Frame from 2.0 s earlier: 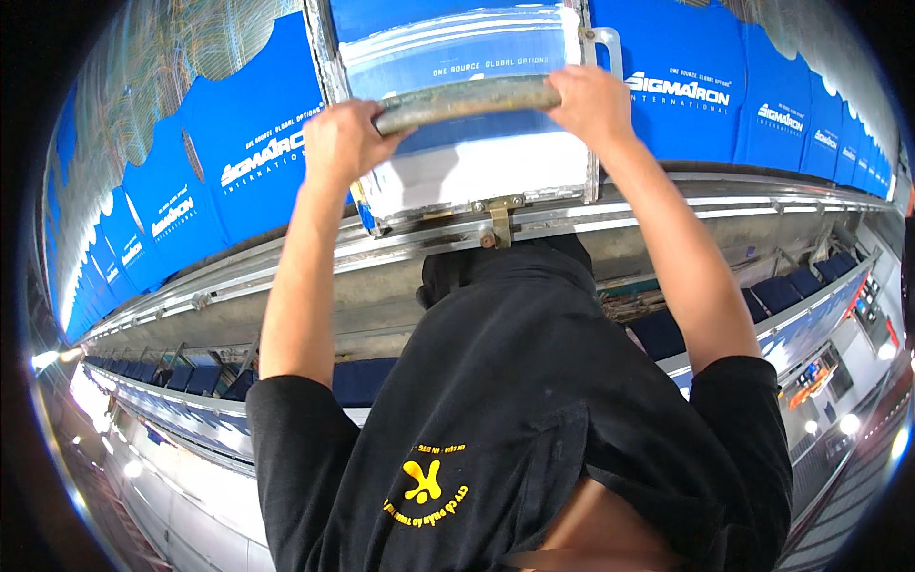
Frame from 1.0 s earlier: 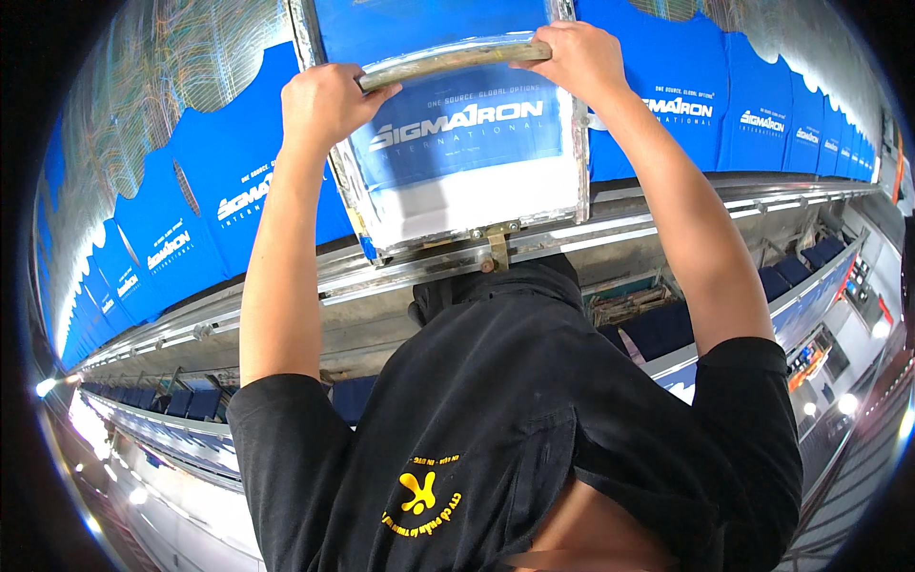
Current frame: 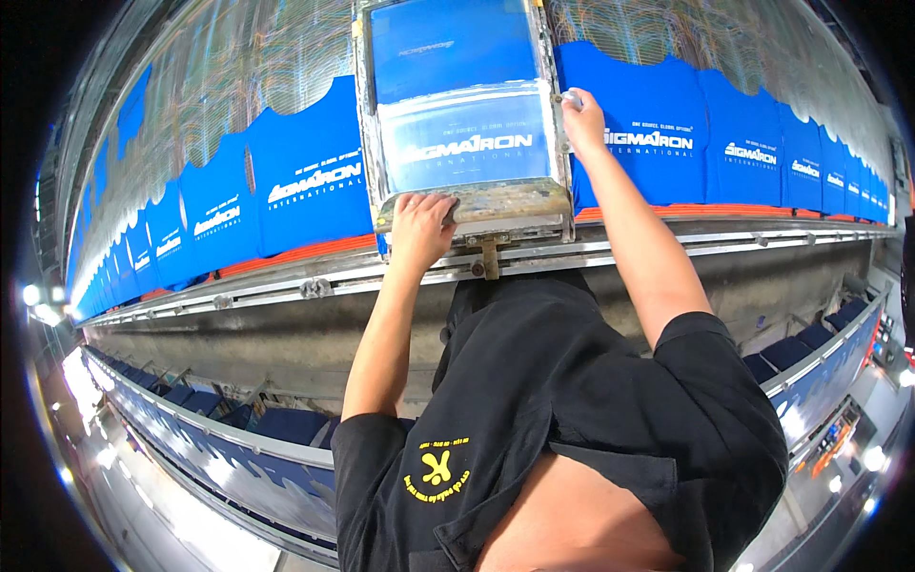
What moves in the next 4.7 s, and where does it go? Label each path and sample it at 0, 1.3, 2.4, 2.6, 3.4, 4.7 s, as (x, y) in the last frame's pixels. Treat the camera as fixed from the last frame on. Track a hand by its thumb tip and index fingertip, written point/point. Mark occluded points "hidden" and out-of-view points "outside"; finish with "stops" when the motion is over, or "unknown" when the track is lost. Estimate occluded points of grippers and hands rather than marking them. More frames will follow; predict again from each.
wooden squeegee: (475, 209) (655, 174) (664, 153) (655, 140) (648, 156) (637, 96)
metal screen printing frame: (457, 109) (621, 104) (626, 114) (618, 107) (630, 103) (629, 105)
left hand: (449, 224)/(449, 199) (652, 184)/(640, 169) (661, 161)/(645, 153) (652, 149)/(637, 141) (639, 175)/(642, 152) (608, 105)/(573, 97)
right hand: (562, 96)/(568, 89) (703, 99)/(700, 99) (732, 104)/(712, 104) (724, 101)/(702, 102) (716, 96)/(697, 99) (670, 108)/(681, 95)

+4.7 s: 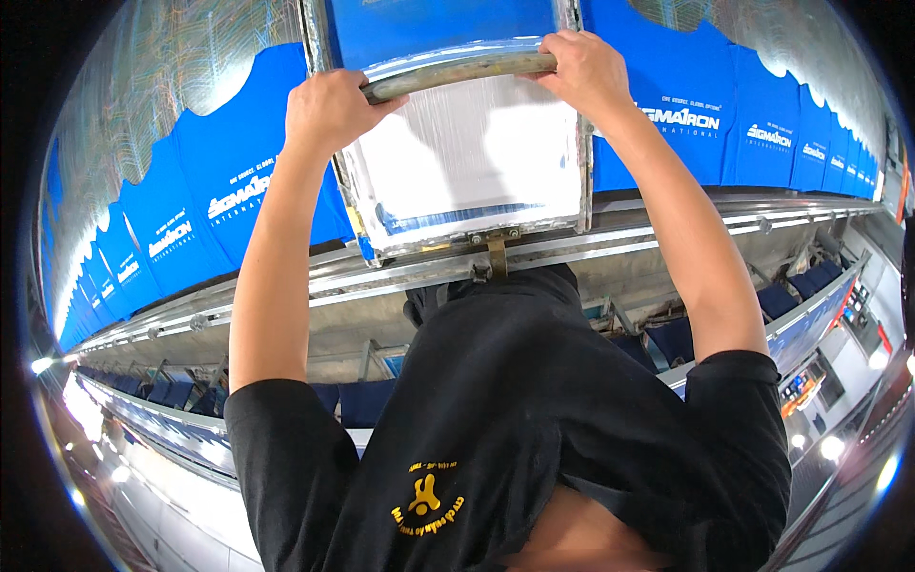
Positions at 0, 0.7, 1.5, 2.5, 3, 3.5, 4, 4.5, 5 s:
wooden squeegee: (457, 71) (478, 203) (461, 75) (474, 185) (461, 67) (477, 199) (481, 200) (341, 238) (273, 264)
metal screen printing frame: (455, 79) (455, 79) (455, 79) (455, 79) (455, 79) (455, 79) (459, 66) (332, 100) (275, 129)
left hand: (401, 100)/(358, 97) (418, 238)/(397, 206) (402, 112)/(356, 113) (416, 208)/(383, 196) (403, 94)/(360, 90) (419, 226)/(394, 204) (467, 215)/(461, 191) (333, 257)/(330, 234) (277, 280)/(268, 258)
right hand: (522, 78)/(547, 55) (555, 194)/(556, 186) (542, 83)/(559, 71) (558, 174)/(553, 156) (525, 71)/(551, 57) (549, 196)/(558, 181) (596, 62)/(599, 56) (453, 68)/(470, 51) (347, 101)/(368, 79)

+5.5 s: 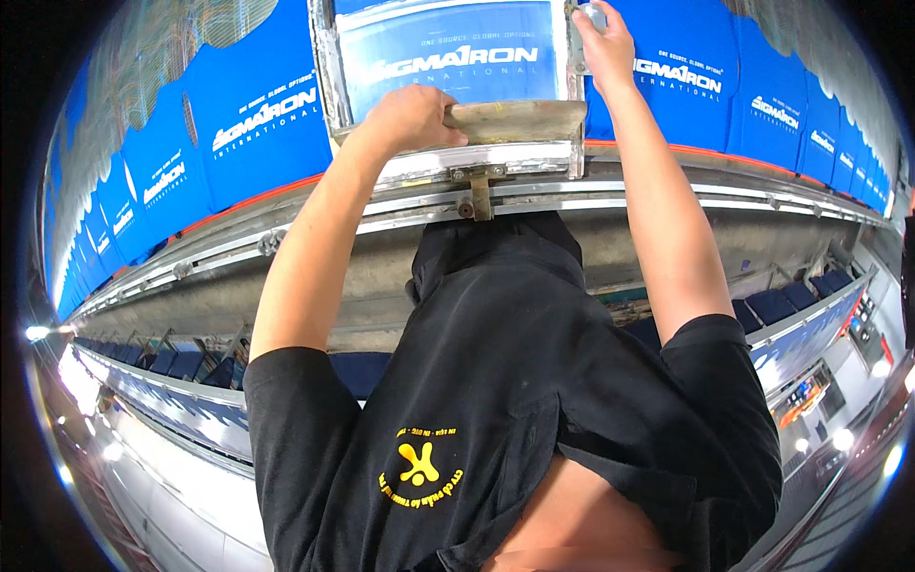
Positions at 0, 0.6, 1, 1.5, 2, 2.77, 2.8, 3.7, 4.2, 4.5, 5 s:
wooden squeegee: (466, 124) (439, 10) (446, 17) (457, 133) (444, 4) (459, 97) (462, 112) (450, 25) (448, 31) (458, 122) (450, 6)
left hand: (460, 143)/(447, 115) (440, 26)/(421, 13) (441, 28)/(436, 15) (440, 145)/(451, 122) (436, 15)/outside (397, 120)/(373, 101) (397, 134)/(375, 111) (387, 54)/(348, 57) (388, 63)/(359, 53) (398, 154)/(374, 131) (389, 36)/(352, 40)
right hand: (575, 12)/(594, 3) (584, 14)/(591, 10) (586, 11)/(589, 7) (581, 3)/outside (596, 11)/(596, 13) (544, 104)/(545, 83) (546, 114)/(546, 95) (541, 36)/(543, 17) (533, 46)/(536, 27) (541, 130)/(544, 114) (513, 17)/(539, 2)

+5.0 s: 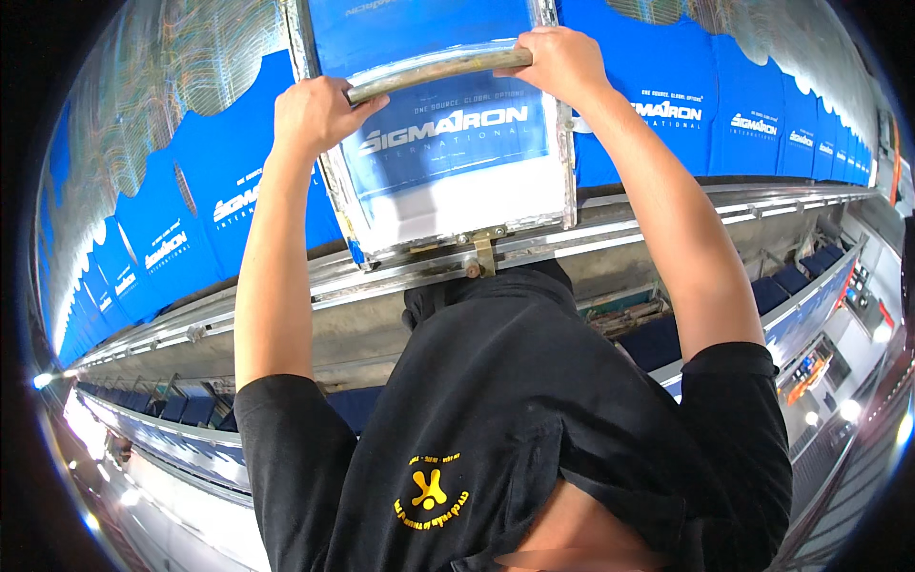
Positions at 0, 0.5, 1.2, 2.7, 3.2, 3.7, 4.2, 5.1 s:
wooden squeegee: (436, 69) (443, 116) (458, 197) (264, 261) (252, 277) (254, 272) (275, 255) (269, 242)
metal screen printing frame: (436, 83) (436, 83) (436, 83) (263, 135) (277, 121) (271, 120) (254, 138) (263, 149)
left hand: (380, 107)/(342, 110) (389, 143)/(355, 135) (442, 217)/(444, 190) (246, 282)/(250, 253) (238, 286)/(245, 259) (243, 288)/(246, 262) (250, 277)/(253, 253) (270, 255)/(261, 229)
right hand: (499, 75)/(523, 55) (516, 113)/(526, 96) (580, 94)/(591, 80) (306, 140)/(334, 106) (293, 159)/(324, 111) (296, 156)/(326, 109) (317, 137)/(340, 102) (349, 107)/(375, 83)

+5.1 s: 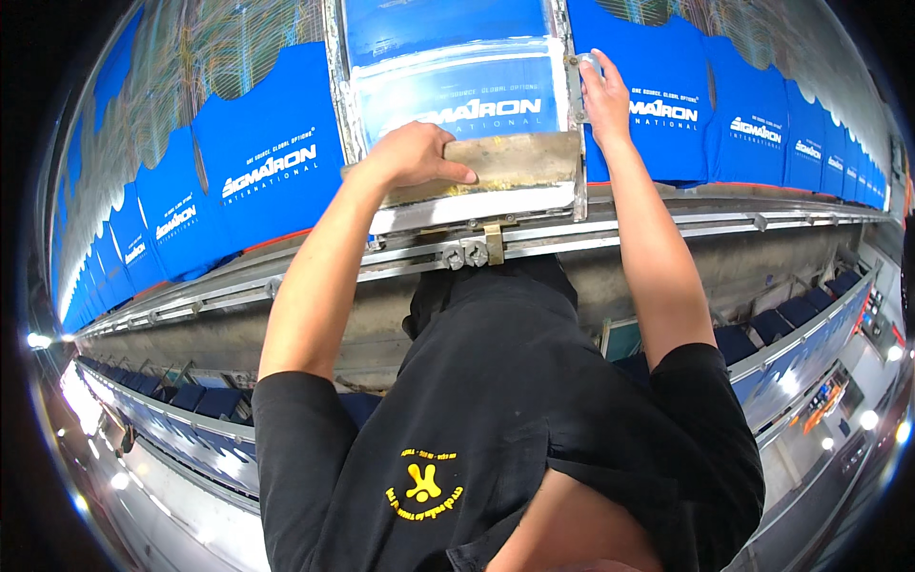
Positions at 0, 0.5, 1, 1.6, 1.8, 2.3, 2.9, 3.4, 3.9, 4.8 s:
wooden squeegee: (465, 164) (455, 71) (475, 221) (457, 91) (457, 57) (465, 60) (477, 199) (472, 176) (461, 68) (464, 140)
left hand: (472, 175)/(447, 152) (442, 85)/(446, 64) (441, 251)/(462, 218) (445, 109)/(446, 87) (446, 70)/(447, 49) (414, 87)/(377, 82) (414, 232)/(402, 200) (402, 204)/(379, 185) (405, 88)/(370, 85) (406, 165)/(376, 150)
right hand: (580, 64)/(588, 55) (583, 61)/(586, 55) (575, 57)/(583, 49) (595, 60)/(582, 54) (599, 62)/(590, 55) (530, 68)/(543, 50) (558, 209)/(547, 181) (568, 179)/(558, 155) (525, 71)/(542, 56) (548, 137)/(551, 128)

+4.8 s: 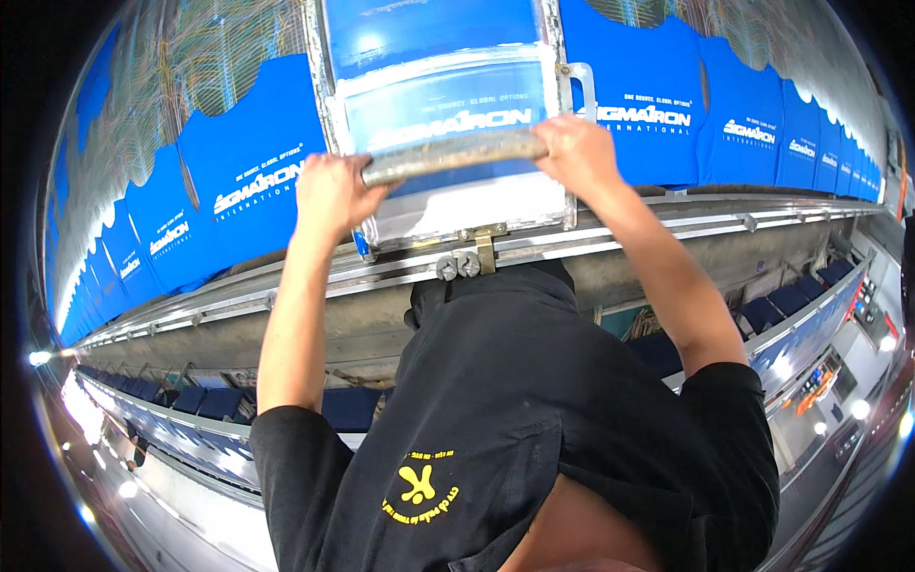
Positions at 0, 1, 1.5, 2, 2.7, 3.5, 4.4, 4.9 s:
wooden squeegee: (453, 154) (463, 197) (466, 193) (298, 230) (252, 212) (271, 250) (227, 164) (237, 148)
metal screen printing frame: (443, 89) (443, 89) (451, 66) (298, 119) (270, 136) (270, 137) (260, 145) (243, 161)
left hand: (396, 182)/(365, 167) (409, 222)/(386, 195) (445, 208)/(449, 191) (302, 239)/(285, 230) (252, 229)/(246, 203) (277, 266)/(271, 241) (227, 175)/(226, 159) (211, 181)/(202, 170)
right hand: (537, 148)/(540, 140) (536, 203)/(539, 178) (573, 55)/(576, 51) (399, 76)/(412, 64) (341, 102)/(362, 88) (347, 97)/(365, 85) (340, 101)/(353, 93) (268, 140)/(280, 106)

